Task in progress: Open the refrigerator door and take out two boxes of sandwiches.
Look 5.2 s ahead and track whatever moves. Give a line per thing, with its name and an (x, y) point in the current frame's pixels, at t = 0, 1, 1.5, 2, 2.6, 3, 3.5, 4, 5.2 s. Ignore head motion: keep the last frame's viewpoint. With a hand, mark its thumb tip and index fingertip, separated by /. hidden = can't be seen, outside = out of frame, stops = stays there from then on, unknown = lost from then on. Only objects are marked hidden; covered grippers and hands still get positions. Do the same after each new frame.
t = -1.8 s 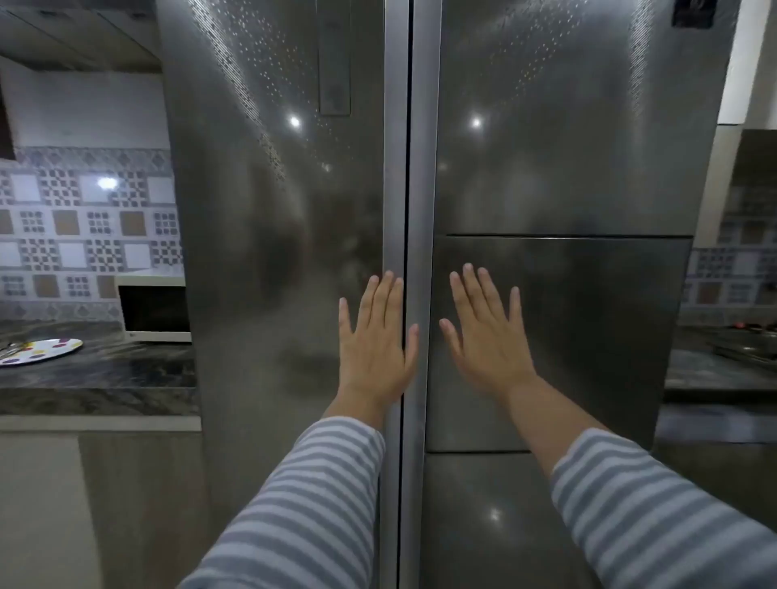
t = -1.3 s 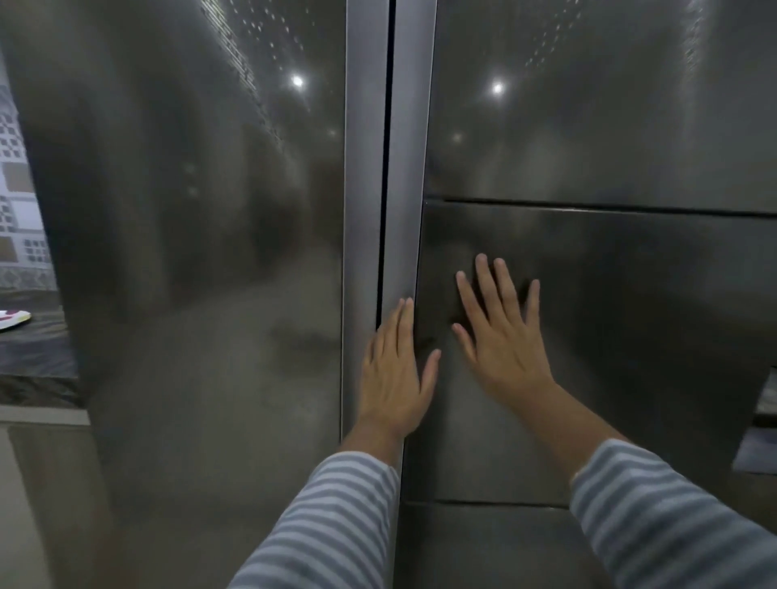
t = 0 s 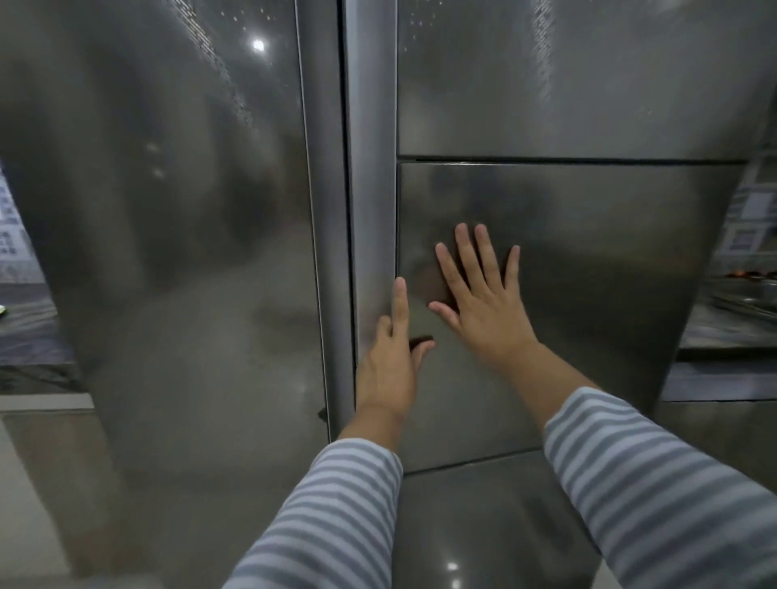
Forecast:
stainless steel refrigerator door: (546, 291) (634, 313) (708, 339) outside (736, 366) (737, 386) stops
left hand: (433, 336)/(396, 280) (676, 550)/(544, 382) outside outside outside outside (429, 421)/(421, 421) (433, 238)/(429, 231) (434, 245)/(413, 215)
right hand: (432, 300)/(442, 240) (696, 547)/(758, 379) outside outside outside outside (448, 432)/(455, 430) (466, 243)/(460, 247) (452, 238)/(465, 215)

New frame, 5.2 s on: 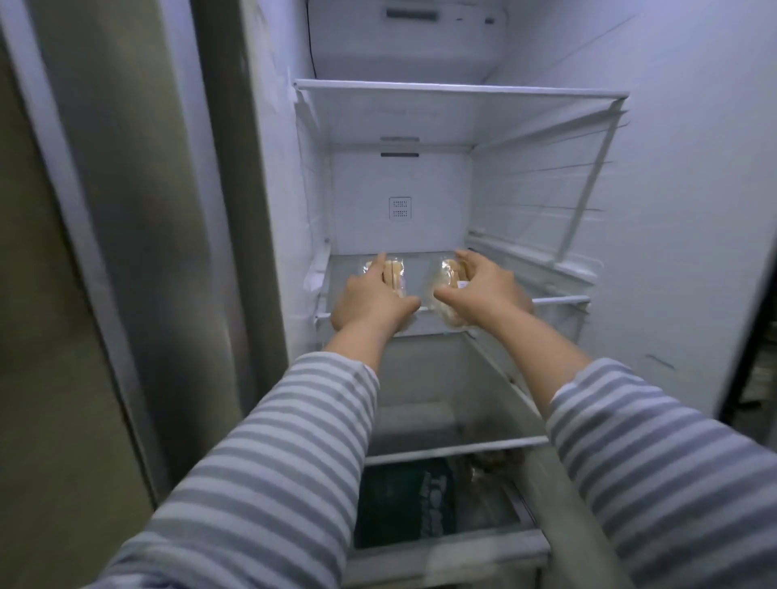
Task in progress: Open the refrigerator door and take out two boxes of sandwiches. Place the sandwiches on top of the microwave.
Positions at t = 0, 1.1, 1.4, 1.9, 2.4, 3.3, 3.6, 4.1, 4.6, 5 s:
clear plastic sandwich box: (386, 279) outside hidden hidden outside outside outside outside outside outside
clear plastic sandwich box: (452, 289) outside hidden hidden outside outside outside outside outside outside
right hand: (441, 286)/(458, 247) outside unknown

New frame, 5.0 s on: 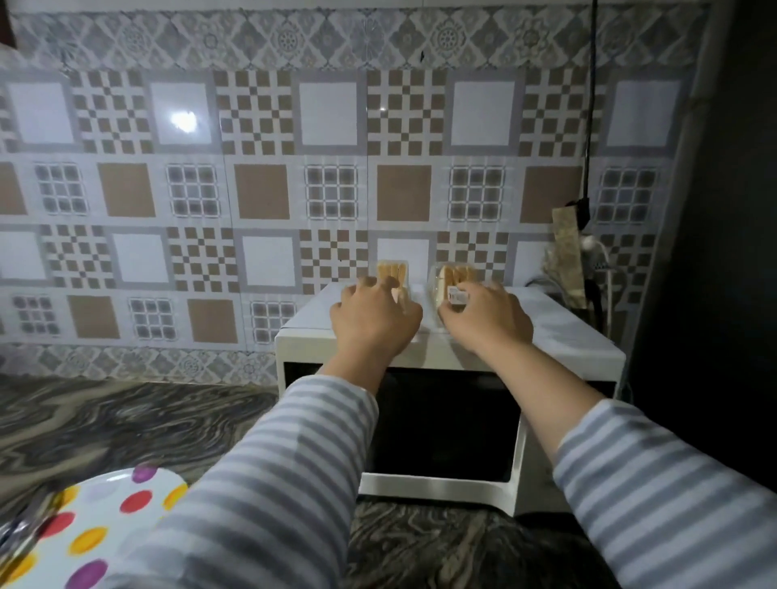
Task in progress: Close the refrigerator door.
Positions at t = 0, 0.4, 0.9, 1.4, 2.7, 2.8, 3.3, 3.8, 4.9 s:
left hand: (412, 293)/(394, 276) (440, 497)/(427, 465) outside unknown
right hand: (442, 299)/(457, 285) (478, 495)/(489, 474) unknown

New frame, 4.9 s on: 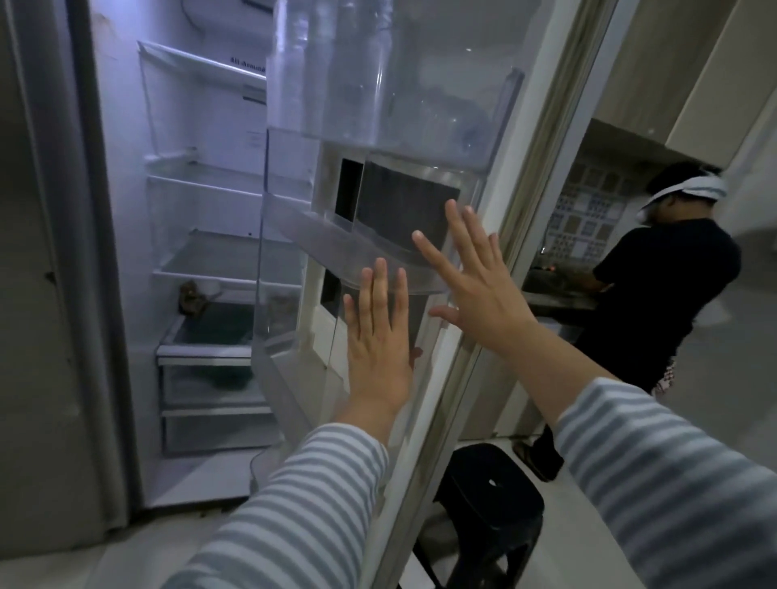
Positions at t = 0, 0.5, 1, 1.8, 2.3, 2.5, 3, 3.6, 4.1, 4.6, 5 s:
stainless steel refrigerator door: (407, 273) (392, 269) (352, 253) (221, 212) (216, 210) (232, 207) (238, 203) (242, 200) (234, 199) stops
left hand: (402, 346)/(392, 268) (389, 349)/(359, 264) (295, 345)/(251, 246) (163, 275)/(105, 178) (115, 252)/(102, 187) (157, 274)/(157, 214) (166, 262)/(144, 208) (173, 249)/(153, 196) (131, 288)/(120, 253) outside outside
right hand: (433, 315)/(421, 231) (408, 316)/(393, 225) (294, 293)/(260, 199) (149, 222)/(161, 146) (142, 237)/(133, 180) (182, 259)/(174, 205) (178, 245)/(174, 206) (190, 240)/(180, 199) (165, 289)/(165, 261) (4, 406)/(8, 401) outside

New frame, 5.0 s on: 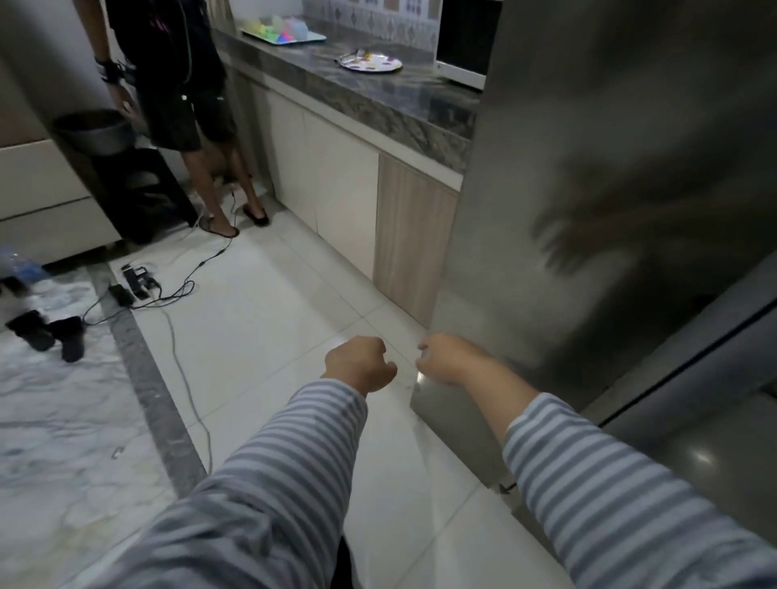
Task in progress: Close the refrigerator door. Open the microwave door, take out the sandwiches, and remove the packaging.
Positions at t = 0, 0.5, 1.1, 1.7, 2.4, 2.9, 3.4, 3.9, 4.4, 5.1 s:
white microwave door with dark window: (467, 36) (467, 36) (467, 36) (467, 36) (467, 36) (474, 31) (473, 36) (475, 42) (471, 44) (426, 48)
left hand: (392, 358)/(383, 344) (304, 241)/(300, 237) (315, 153)/(314, 153) (395, 55)/(398, 55) (510, 29)/outside (521, 48)/outside (515, 48)/outside outside outside outside
right hand: (419, 360)/(417, 344) (320, 248)/(327, 243) (327, 153)/(331, 153) (406, 58)/(415, 59) (519, 15)/outside (528, 53)/outside (527, 50)/outside outside outside outside

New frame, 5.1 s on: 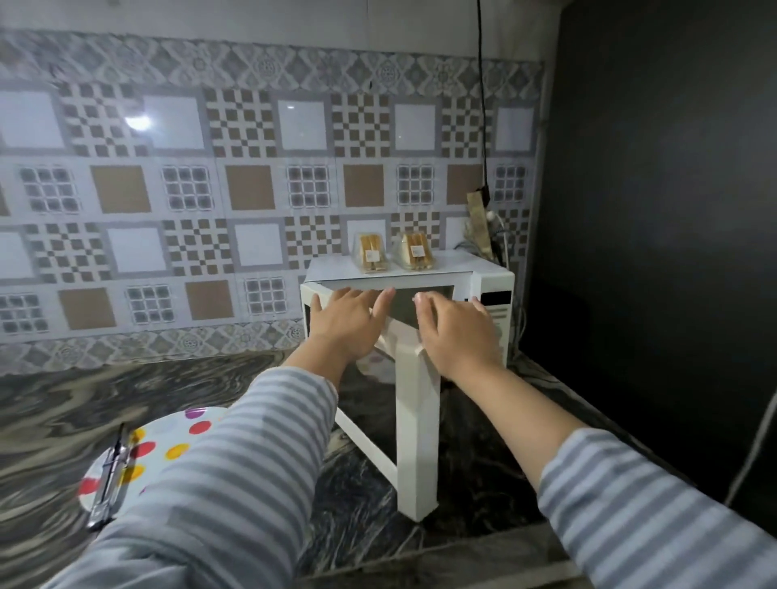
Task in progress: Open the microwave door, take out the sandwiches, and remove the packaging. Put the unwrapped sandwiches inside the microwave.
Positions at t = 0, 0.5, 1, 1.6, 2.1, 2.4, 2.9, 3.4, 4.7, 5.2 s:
clear plastic sandwich box: (371, 253) (371, 253) (371, 253) (373, 250) (384, 283) (394, 377) (405, 409) stops
clear plastic sandwich box: (415, 250) (415, 250) (415, 250) (412, 251) (432, 283) (451, 373) (468, 399) stops
white microwave door with dark window: (367, 389) (252, 402) stops
left hand: (389, 289)/(383, 292) (387, 255)/(375, 256) (384, 244)/(372, 224) (386, 254)/(364, 229) (401, 291)/(379, 256) (410, 373)/(384, 343) (422, 417)/(396, 384) (408, 413)/(386, 389) (398, 436)/(380, 399) (391, 363)/(391, 356)
right hand: (421, 294)/(416, 300) (417, 263)/(420, 284) (401, 238)/(407, 217) (399, 251)/(405, 229) (425, 288)/(432, 257) (441, 371)/(450, 339) (452, 405)/(458, 375) (430, 417)/(426, 392) (416, 432)/(405, 418) (398, 408)/(404, 387)

